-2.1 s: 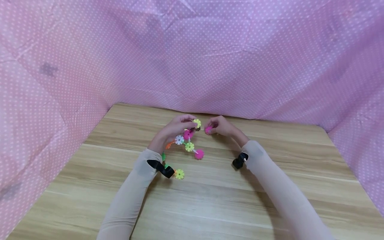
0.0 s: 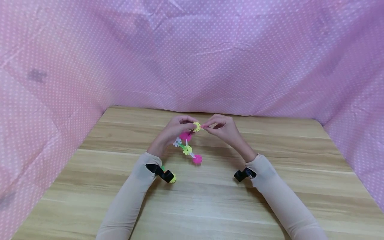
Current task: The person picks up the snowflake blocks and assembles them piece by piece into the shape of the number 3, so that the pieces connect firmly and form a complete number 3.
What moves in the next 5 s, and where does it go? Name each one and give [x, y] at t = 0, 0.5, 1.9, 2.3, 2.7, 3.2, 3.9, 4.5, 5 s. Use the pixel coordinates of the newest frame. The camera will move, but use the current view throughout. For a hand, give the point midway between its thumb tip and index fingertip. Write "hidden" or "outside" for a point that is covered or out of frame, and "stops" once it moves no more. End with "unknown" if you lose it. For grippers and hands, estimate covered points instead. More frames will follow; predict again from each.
multicolored snowflake block assembly: [178, 142] [177, 143] [168, 143] [167, 143] [167, 143] [168, 143] [169, 143] [177, 140] [176, 142]
pink snowflake block: [203, 127] [204, 127] [193, 125] [191, 124] [191, 124] [192, 125] [194, 125] [202, 124] [201, 126]
brown snowflake block: [192, 128] [192, 128] [192, 128] [192, 128] [192, 128] [192, 129] [198, 133] [210, 125] [211, 123]
left hand: [196, 125] [197, 126] [186, 125] [184, 123] [184, 124] [185, 124] [187, 125] [194, 122] [194, 123]
right hand: [202, 128] [203, 129] [199, 130] [196, 130] [192, 129] [190, 129] [197, 133] [210, 124] [211, 122]

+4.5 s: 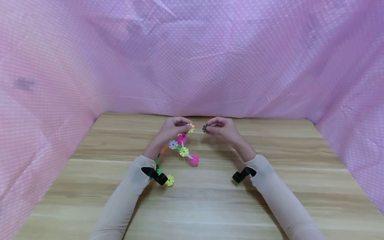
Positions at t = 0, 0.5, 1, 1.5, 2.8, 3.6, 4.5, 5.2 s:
multicolored snowflake block assembly: [173, 145] [173, 147] [173, 147] [174, 147] [176, 148] [170, 150] [159, 148] [160, 149]
pink snowflake block: [197, 127] [197, 129] [197, 130] [197, 132] [197, 132] [194, 131] [180, 125] [180, 127]
brown snowflake block: [206, 129] [207, 127] [205, 130] [203, 132] [203, 133] [200, 133] [185, 123] [186, 125]
left hand: [190, 126] [190, 127] [190, 128] [191, 128] [195, 130] [194, 130] [179, 122] [180, 123]
right hand: [206, 127] [207, 126] [205, 128] [203, 130] [203, 131] [201, 130] [184, 146] [176, 143]

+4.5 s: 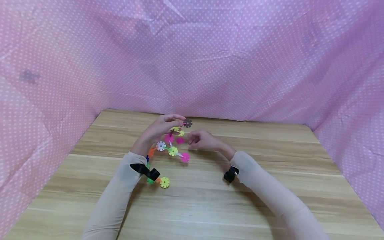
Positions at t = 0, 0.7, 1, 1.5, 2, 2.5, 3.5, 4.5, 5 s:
multicolored snowflake block assembly: [161, 146] [162, 147] [165, 147] [174, 151] [174, 152] [175, 152] [173, 157] [179, 159] [178, 158]
pink snowflake block: [182, 125] [183, 126] [185, 127] [188, 127] stops
brown snowflake block: [188, 123] [189, 124] [191, 125] [194, 123] stops
pink snowflake block: [180, 141] [181, 141] [186, 143] [199, 143] [205, 129] [205, 125] stops
left hand: [182, 122] [183, 123] [185, 124] [189, 124] stops
right hand: [186, 145] [177, 142] [184, 145] [196, 143] [204, 128] [204, 125] [200, 129] stops

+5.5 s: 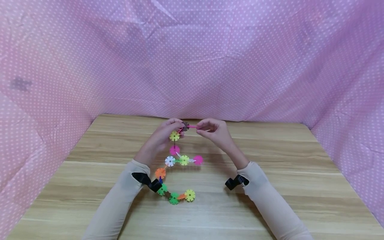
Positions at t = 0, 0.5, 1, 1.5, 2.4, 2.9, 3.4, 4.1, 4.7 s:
brown snowflake block: [185, 126] [179, 126] [178, 126] [178, 126] [177, 126] [177, 127] [181, 127] [185, 127] [185, 127]
pink snowflake block: [193, 127] [186, 126] [185, 126] [185, 126] [184, 126] [185, 126] [188, 126] [192, 126] [192, 127]
yellow snowflake block: hidden [177, 136] [177, 136] [177, 136] [176, 138] [182, 143] [191, 144] [201, 141] [199, 132]
right hand: [196, 129] [195, 135] [188, 141] [180, 138] [175, 139] [181, 144] [190, 144] [199, 141] [199, 131]

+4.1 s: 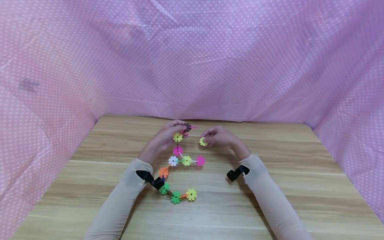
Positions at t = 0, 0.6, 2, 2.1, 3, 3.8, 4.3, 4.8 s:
yellow snowflake block: [203, 141] [202, 132] [201, 129] stops
right hand: [201, 141] [201, 131] [201, 127] stops

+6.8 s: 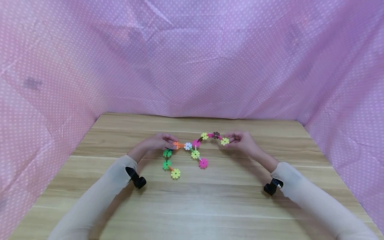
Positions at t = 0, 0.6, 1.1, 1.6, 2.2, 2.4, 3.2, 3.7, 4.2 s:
multicolored snowflake block assembly: [188, 146] [193, 143] [192, 143] [192, 143] [202, 143] [203, 144] [204, 145] [207, 144] [213, 145]
pink snowflake block: [210, 135] [216, 141] [216, 142] [216, 142] [225, 156] [226, 159] [226, 159] [223, 164] [221, 169]
brown snowflake block: [216, 135] [221, 144] [222, 144] [222, 145] [228, 161] [228, 165] [228, 166] [224, 171] [218, 175]
pink snowflake block: [220, 138] [224, 148] [225, 148] [225, 149] [227, 166] [226, 170] [226, 171] [220, 176] [213, 178]
yellow snowflake block: [225, 141] [227, 153] [227, 154] [227, 154] [225, 172] [224, 176] [224, 176] [216, 179] [207, 181]
left hand: [176, 146] [181, 138] [170, 146] [167, 148] [179, 138] [180, 137] [173, 152] [178, 145] [186, 136]
right hand: [225, 143] [227, 155] [229, 145] [223, 146] [228, 164] [229, 167] [223, 154] [222, 160] [223, 166]

